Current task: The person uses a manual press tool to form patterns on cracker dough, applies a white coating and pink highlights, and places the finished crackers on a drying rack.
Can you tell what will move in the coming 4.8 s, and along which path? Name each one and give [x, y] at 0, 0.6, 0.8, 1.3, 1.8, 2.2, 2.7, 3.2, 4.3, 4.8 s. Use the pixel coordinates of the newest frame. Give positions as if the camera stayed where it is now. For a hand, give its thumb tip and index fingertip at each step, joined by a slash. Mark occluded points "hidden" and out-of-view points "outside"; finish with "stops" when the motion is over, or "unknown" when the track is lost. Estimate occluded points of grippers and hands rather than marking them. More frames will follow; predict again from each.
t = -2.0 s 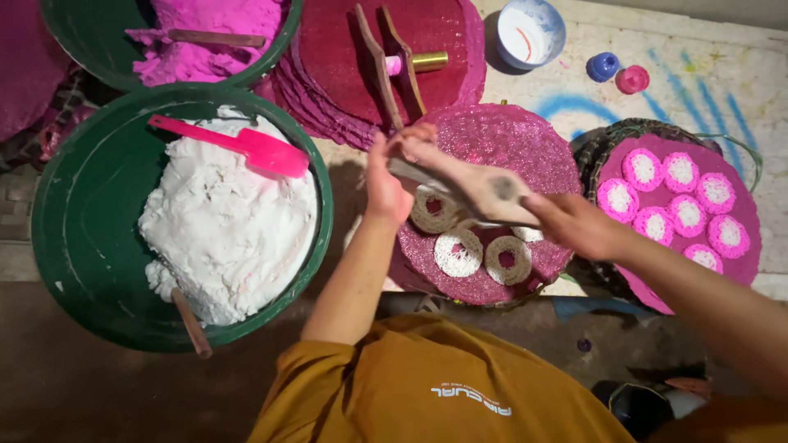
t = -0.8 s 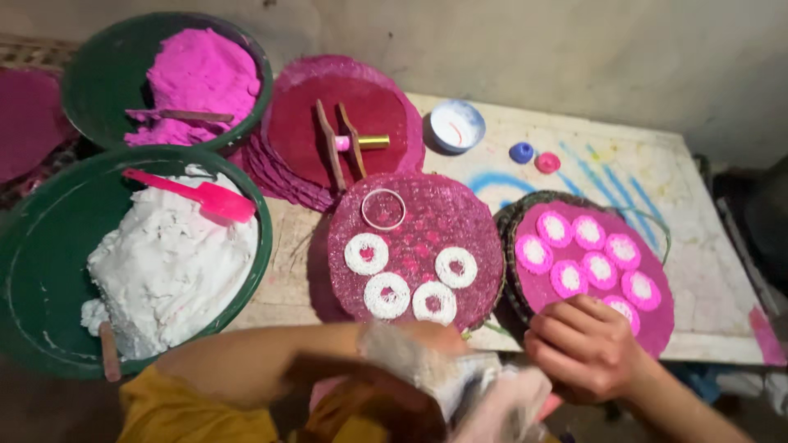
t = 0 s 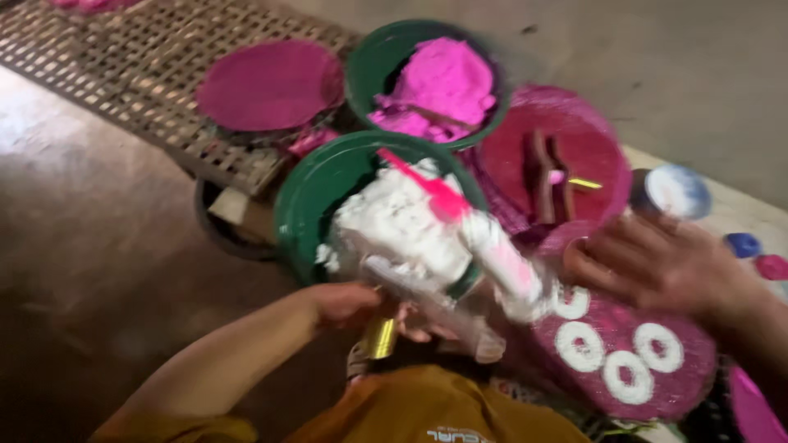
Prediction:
wooden dough press with brass nozzle: [425, 308] [290, 185] [284, 183] [292, 182] [331, 200] [351, 229] [350, 218] [358, 201] [343, 166] [400, 227]
wooden-handled knife for white dough: [341, 286] [361, 266] [366, 224] [384, 228] [412, 235] [368, 239] [362, 226] [362, 207] [381, 218] [349, 306]
left hand: [390, 307]/[424, 312] [310, 199]/[292, 175] [306, 198]/[287, 174] [311, 193]/[292, 170] [341, 210]/[326, 170] [364, 241]/[371, 217] [359, 229]/[356, 179] [370, 215]/[368, 172] [357, 168]/[347, 140] [386, 261]/[405, 250]
right hand: [603, 257]/[570, 249] [363, 285]/[346, 260] [376, 243]/[371, 235] [360, 266]/[359, 261] [424, 245]/[404, 230] [394, 261]/[383, 240] [387, 236]/[383, 222] [386, 225]/[381, 210] [394, 242]/[395, 218] [464, 247]/[477, 191]

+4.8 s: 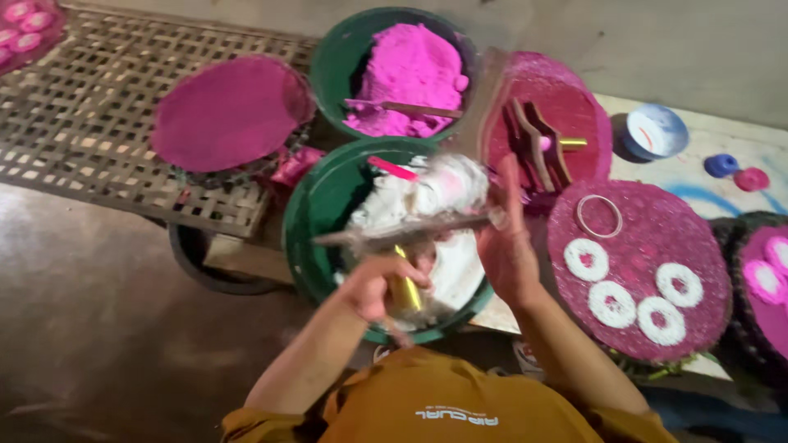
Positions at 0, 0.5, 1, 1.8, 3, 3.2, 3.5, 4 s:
wooden dough press with brass nozzle: [419, 234] [608, 354] [703, 342] outside [708, 259] [680, 251] [641, 241] [652, 236]
round pink mesh tray with white dough rings: [638, 271] [638, 271] [638, 271] [618, 294] [640, 286] stops
left hand: [410, 270]/[425, 252] [577, 358]/[567, 325] [689, 359]/[703, 325] [551, 289]/[532, 274] [638, 191]/[664, 177] [599, 178]/[619, 172] [567, 171]/[584, 172] [580, 165]/[596, 171]
right hand: [499, 242]/[492, 177] [710, 403]/[750, 388] outside/[727, 351] outside/[759, 326] [783, 293]/[712, 320] [741, 273]/[691, 298] [703, 267]/[675, 297] [701, 262]/[695, 297]

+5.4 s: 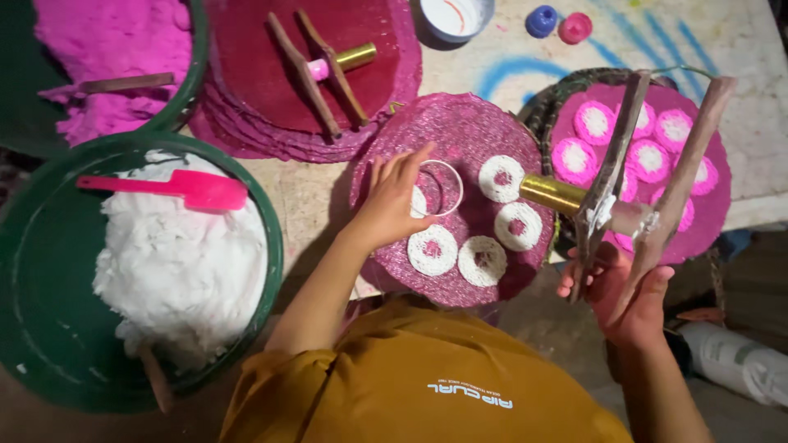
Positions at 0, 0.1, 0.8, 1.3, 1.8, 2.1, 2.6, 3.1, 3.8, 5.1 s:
wooden dough press with brass nozzle: [616, 212] [631, 217] [525, 209] [473, 183] [477, 169] [461, 184] [581, 146] [649, 197] [652, 205] [452, 141]
thin white plastic ring: [436, 188] [455, 190] [459, 200] [462, 206] [462, 206] [462, 206] [462, 206] [476, 200] [451, 158] [431, 168]
left hand: [438, 223]/[429, 144] [453, 225]/[456, 145] [427, 123]/[498, 106] [369, 116]/[395, 128] [386, 106]/[406, 119] [373, 118]/[392, 132] [466, 169]/[470, 165] [465, 239]/[479, 213] [455, 194]/[440, 114] [375, 88]/[383, 106]
right hand: [680, 274]/[575, 252] [694, 282]/[587, 254] [582, 231]/[542, 256] [524, 192]/[528, 225] [522, 184]/[527, 195] [507, 197]/[511, 220] [632, 187]/[599, 222] [690, 255]/[609, 227] [691, 263]/[614, 238] [488, 148]/[499, 165]

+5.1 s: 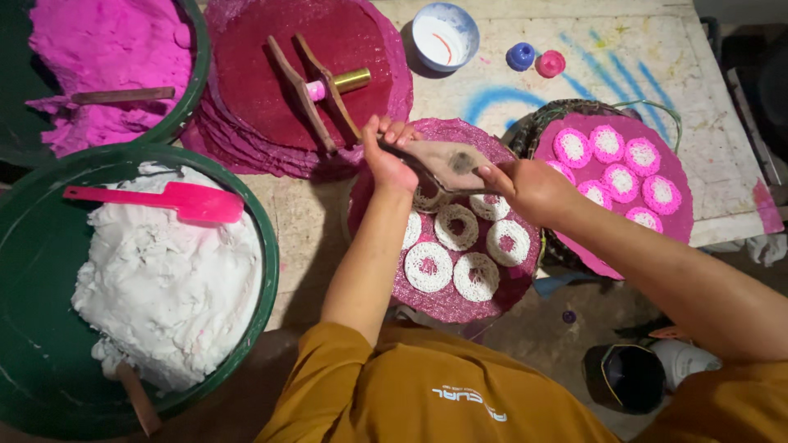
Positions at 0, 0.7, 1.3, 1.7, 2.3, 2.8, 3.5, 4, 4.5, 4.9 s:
wooden dough press with brass nozzle: [446, 166] [468, 152] [462, 366] [402, 421] [313, 285] [318, 278] [223, 274] [213, 285] [335, 288] [344, 290]
thin white plastic ring: [427, 191] [427, 191] [427, 191] [427, 191] [427, 191] [427, 191] [421, 180] [441, 138] [429, 135] [429, 135]
left hand: [371, 117]/[380, 134] [394, 93]/[401, 112] [480, 368]/[502, 356] [365, 395]/[379, 367] [314, 321]/[325, 313] [305, 322]/[316, 288] [251, 310]/[257, 299] [249, 317]/[242, 305] [317, 267]/[311, 240] [331, 274]/[307, 232]
right hand: [480, 172]/[490, 188] [503, 158]/[511, 172] [527, 394]/[529, 297] outside/[494, 393] [403, 239]/[383, 221] [388, 301]/[363, 330] [426, 213]/[414, 154] [432, 175]/[431, 116] [414, 186]/[407, 184] [362, 227]/[368, 214]

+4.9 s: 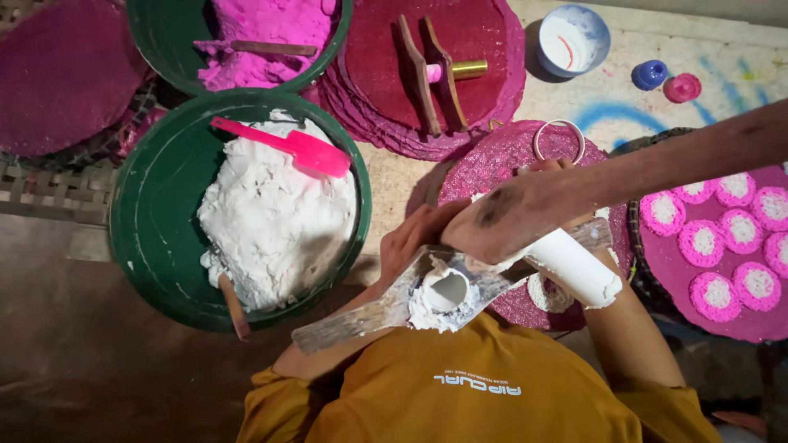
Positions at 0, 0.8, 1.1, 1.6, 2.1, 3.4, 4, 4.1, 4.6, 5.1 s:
wooden dough press with brass nozzle: [474, 265] [466, 267] [385, 233] [229, 266] [123, 341] [105, 249] [113, 194] [108, 182] [161, 138] [183, 136]
wooden-handled knife for white dough: [233, 305] [233, 305] [233, 305] [233, 305] [233, 305] [182, 276] [105, 218] [144, 226] [208, 201] [223, 185]
white dough ring: hidden hidden [554, 183] [552, 157] [410, 165] hidden hidden hidden hidden hidden
left hand: [461, 246]/[457, 200] [461, 250]/[455, 200] [403, 231]/[392, 202] [279, 275]/[261, 267] [191, 331]/[186, 322] [144, 248]/[86, 232] [141, 203]/[112, 186] [145, 193]/[117, 169] [174, 153]/[134, 117] [201, 155]/[167, 111]
right hand: [488, 212]/[504, 200] [488, 194]/[502, 190] [572, 168]/[564, 165] [567, 149]/[568, 143] [416, 165]/[402, 140] [240, 294]/[212, 269] [200, 249]/[145, 220] [234, 255]/[187, 225] [269, 234]/[237, 195] [263, 211]/[245, 178]

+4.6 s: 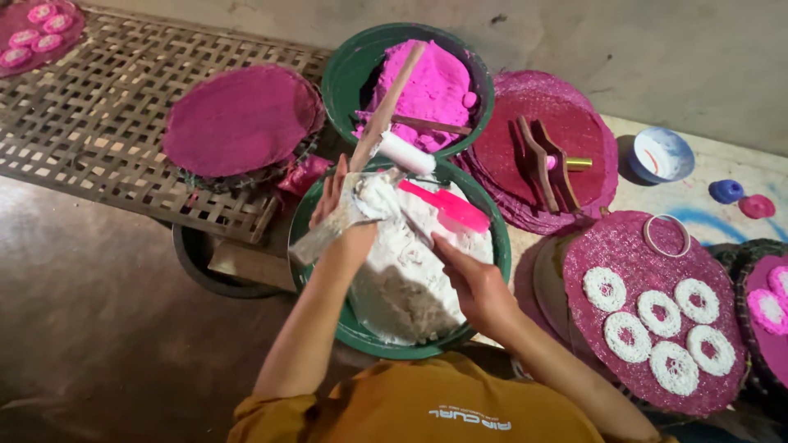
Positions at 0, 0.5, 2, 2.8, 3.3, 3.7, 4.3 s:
wooden dough press with brass nozzle: [369, 185] [378, 186] [365, 187] [370, 228] [386, 224] [521, 296] [671, 377]
wooden-handled knife for white dough: [425, 235] [427, 226] [418, 217] [445, 230] [415, 327] stops
left hand: [374, 198]/[357, 167] [385, 203]/[373, 167] [373, 211]/[358, 172] [375, 236]/[368, 204] [373, 266]/[382, 261] [467, 290]/[483, 272] [675, 402]/[689, 383]
right hand: [450, 273]/[439, 235] [445, 253]/[435, 223] [436, 241]/[426, 214] [422, 251]/[405, 236] [468, 257]/[457, 208] [638, 310]/[678, 240] [719, 423]/[760, 365]

